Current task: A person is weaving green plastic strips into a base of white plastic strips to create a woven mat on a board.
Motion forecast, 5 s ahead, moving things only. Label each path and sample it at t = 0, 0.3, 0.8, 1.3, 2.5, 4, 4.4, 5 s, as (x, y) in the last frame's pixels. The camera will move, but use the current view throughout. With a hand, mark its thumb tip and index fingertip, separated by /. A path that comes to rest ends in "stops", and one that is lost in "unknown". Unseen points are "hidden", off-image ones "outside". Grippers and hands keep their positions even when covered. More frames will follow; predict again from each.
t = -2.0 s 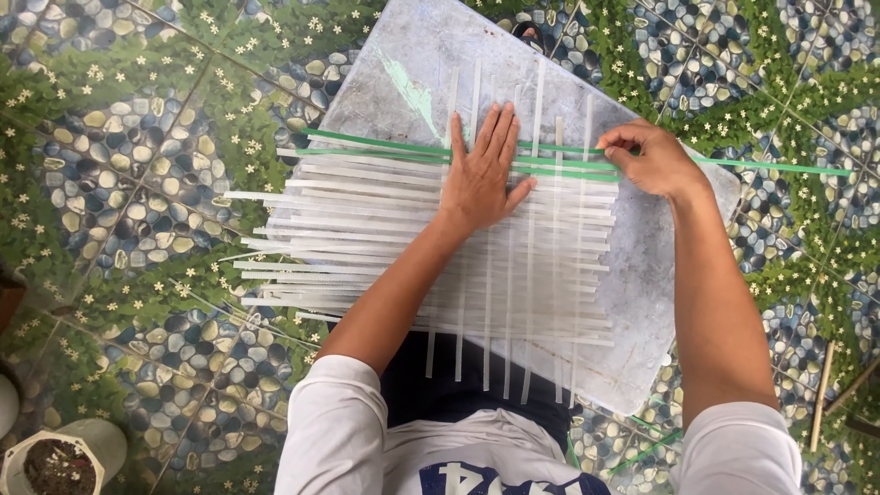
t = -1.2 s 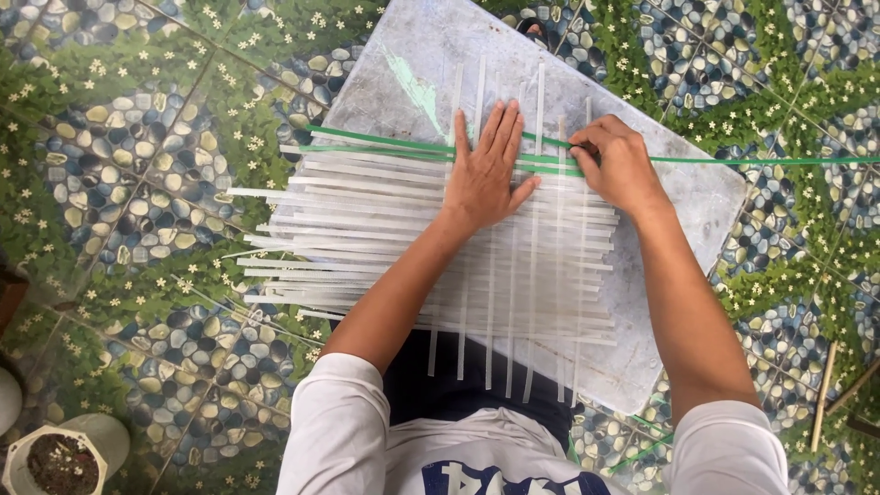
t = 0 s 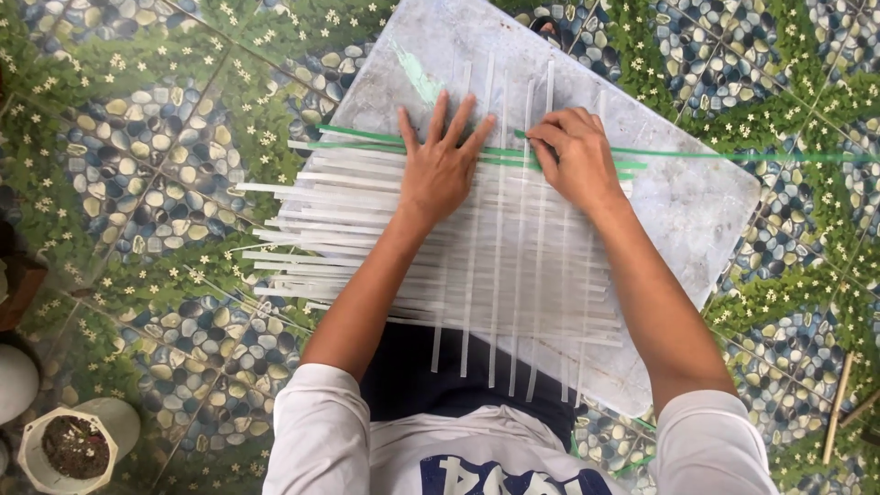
long green plastic strip: (693, 154) (682, 131) (681, 133) (680, 120) (673, 141) (657, 143) (648, 151) (642, 148)
left hand: (474, 154)/(492, 119) (484, 158)/(492, 117) (489, 156)/(492, 111) (489, 156)/(491, 112) (490, 159)/(476, 107) (489, 156)/(476, 103) (489, 157)/(456, 94) (489, 159)/(445, 95)
right hand: (533, 141)/(528, 138) (526, 143)/(515, 139) (520, 135)/(516, 100) (524, 134)/(502, 75) (518, 132)/(521, 127) (495, 140)/(493, 137) (484, 139)/(485, 135) (475, 130)/(484, 126)

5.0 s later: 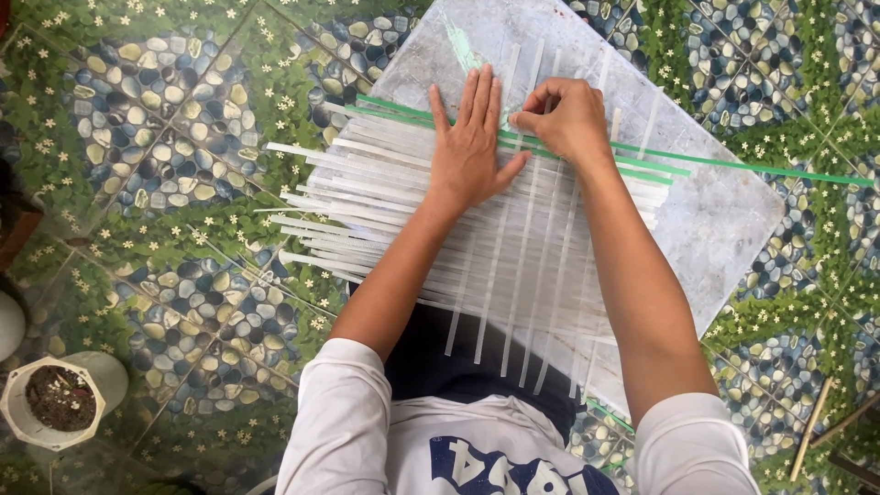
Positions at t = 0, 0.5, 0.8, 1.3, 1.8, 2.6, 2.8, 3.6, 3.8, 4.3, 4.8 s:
long green plastic strip: (687, 158) (682, 160) (670, 160) (669, 155) (664, 152) (659, 155) (661, 156) (655, 157) (661, 155) (666, 141) (630, 138)
left hand: (526, 151)/(492, 79) (489, 147)/(498, 103) (487, 145)/(495, 103) (489, 141)/(492, 99) (489, 141)/(491, 99) (490, 143)/(487, 92) (491, 146)/(492, 104) (491, 146)/(495, 105) (492, 146)/(495, 108) (492, 129)/(481, 82) (495, 126)/(499, 90)
right hand: (517, 120)/(527, 117) (516, 121)/(525, 122) (513, 117)/(522, 118) (511, 118)/(520, 30) (509, 114)/(501, 23) (515, 100)/(514, 18) (510, 111)/(511, 21) (568, 133)/(566, 122) (556, 130)/(554, 124) (568, 128)/(569, 109) (741, 167)/(770, 149)

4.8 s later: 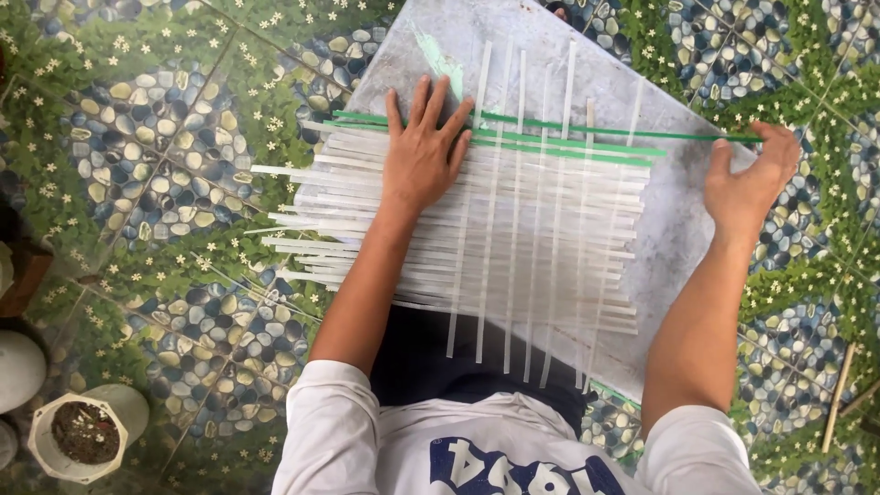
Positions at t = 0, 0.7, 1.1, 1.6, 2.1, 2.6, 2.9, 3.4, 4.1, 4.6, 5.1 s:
long green plastic strip: (602, 132) (614, 132) (613, 123) (603, 118) (603, 118) (603, 118) (582, 122) (575, 137) (554, 140) stops
left hand: (469, 134)/(469, 99) (476, 130)/(471, 101) (472, 124)/(470, 103) (469, 120)/(467, 101) (469, 117)/(469, 96) (501, 119)/(510, 77) (598, 155)/(628, 94) (572, 161)/(582, 108) stops
right hand: (723, 148)/(748, 127) (681, 140)/(694, 121) (687, 137)/(690, 115) (635, 169)/(647, 140) (629, 176)/(651, 143) (609, 188)/(625, 158) (582, 170)/(596, 117) (574, 168)/(583, 133) (572, 166)/(570, 139) (626, 201)/(630, 184) (612, 198)/(622, 179)

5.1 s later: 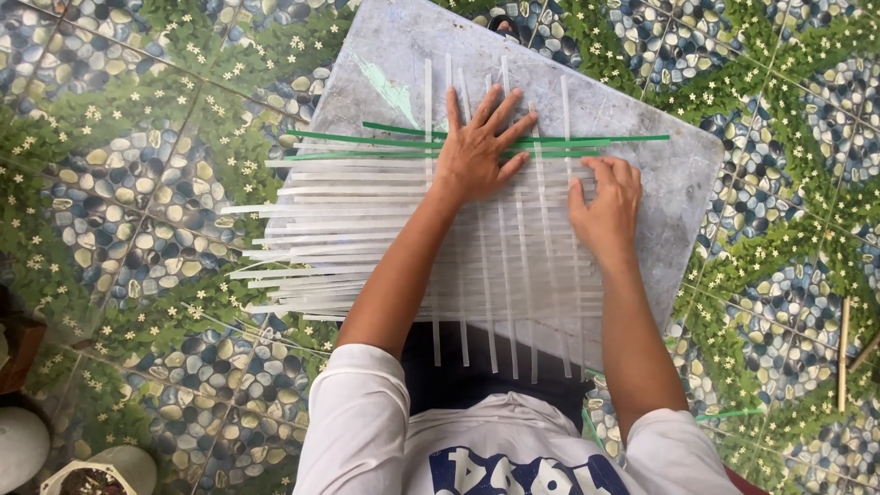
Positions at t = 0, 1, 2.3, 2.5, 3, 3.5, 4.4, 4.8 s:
long green plastic strip: (516, 139) (516, 139) (516, 139) (516, 139) (510, 133) (506, 135) (474, 129) (468, 130)
right hand: (575, 183)/(581, 164) (561, 183)/(562, 158) (572, 275)/(575, 248) (601, 244)/(611, 222) (632, 149)/(642, 132) (656, 130)/(663, 119) (622, 121)/(627, 111) (619, 124)/(625, 113)

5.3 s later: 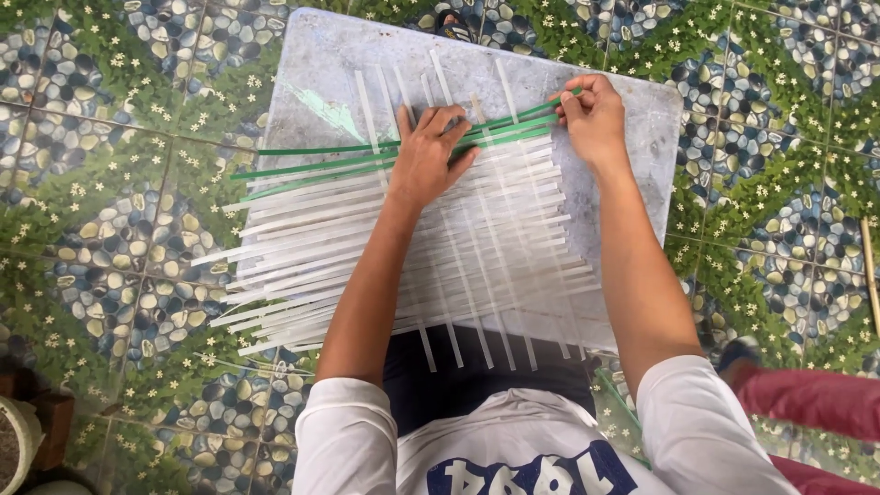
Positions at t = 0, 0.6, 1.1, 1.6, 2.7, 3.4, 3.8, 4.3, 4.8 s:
long green plastic strip: (424, 138) (425, 133) (428, 131) (430, 141) (434, 140) (441, 132) stops
left hand: (478, 149)/(467, 127) (460, 137)/(448, 81) (388, 133)/(393, 90) (395, 127)/(407, 94) (387, 141)/(380, 102) (386, 154)/(364, 111) stops
right hand: (567, 98)/(571, 87) (474, 159)/(466, 130) (417, 150)/(411, 124) (427, 151)/(417, 139) (420, 155)/(410, 132) (430, 149)/(419, 123) (535, 140)/(532, 121) (539, 192)/(544, 168) (534, 215)/(540, 197)

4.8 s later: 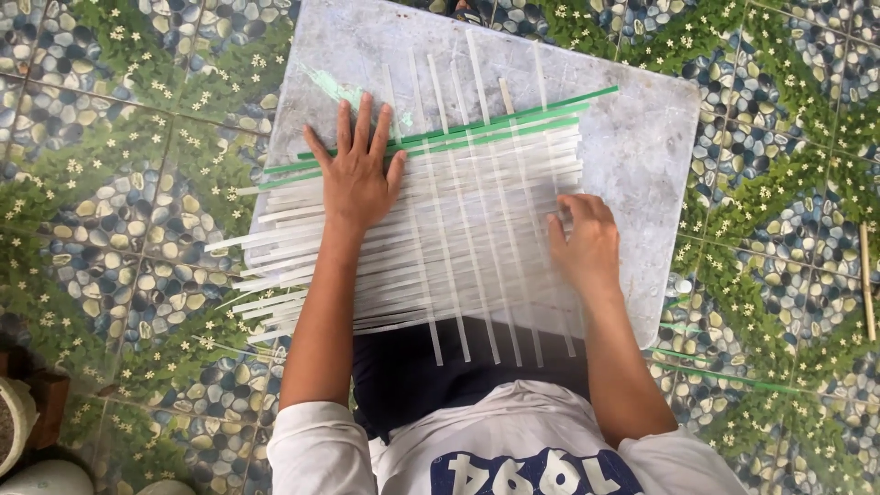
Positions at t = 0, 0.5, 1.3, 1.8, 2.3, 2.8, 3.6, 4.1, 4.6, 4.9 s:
long green plastic strip: (459, 129) (456, 133) (452, 132) (447, 127) (454, 128) (449, 133) (431, 127) (431, 129) (422, 124) (421, 128)
left hand: (403, 152)/(389, 107) (404, 155)/(390, 110) (401, 151)/(390, 122) (400, 149)/(390, 146) (393, 147)/(390, 130) (393, 145)/(389, 136) (388, 148)/(386, 120) (392, 149)/(392, 114) (392, 150)/(393, 126) (392, 147)/(388, 119)
right hand: (552, 217)/(559, 199) (521, 126)/(511, 116) (514, 124)/(492, 125) (518, 124)/(502, 121) (513, 121)/(495, 115) (504, 122)/(488, 121) (598, 84)/(614, 63) (593, 70)/(608, 48) (584, 93)/(585, 86) (579, 107)/(579, 101)

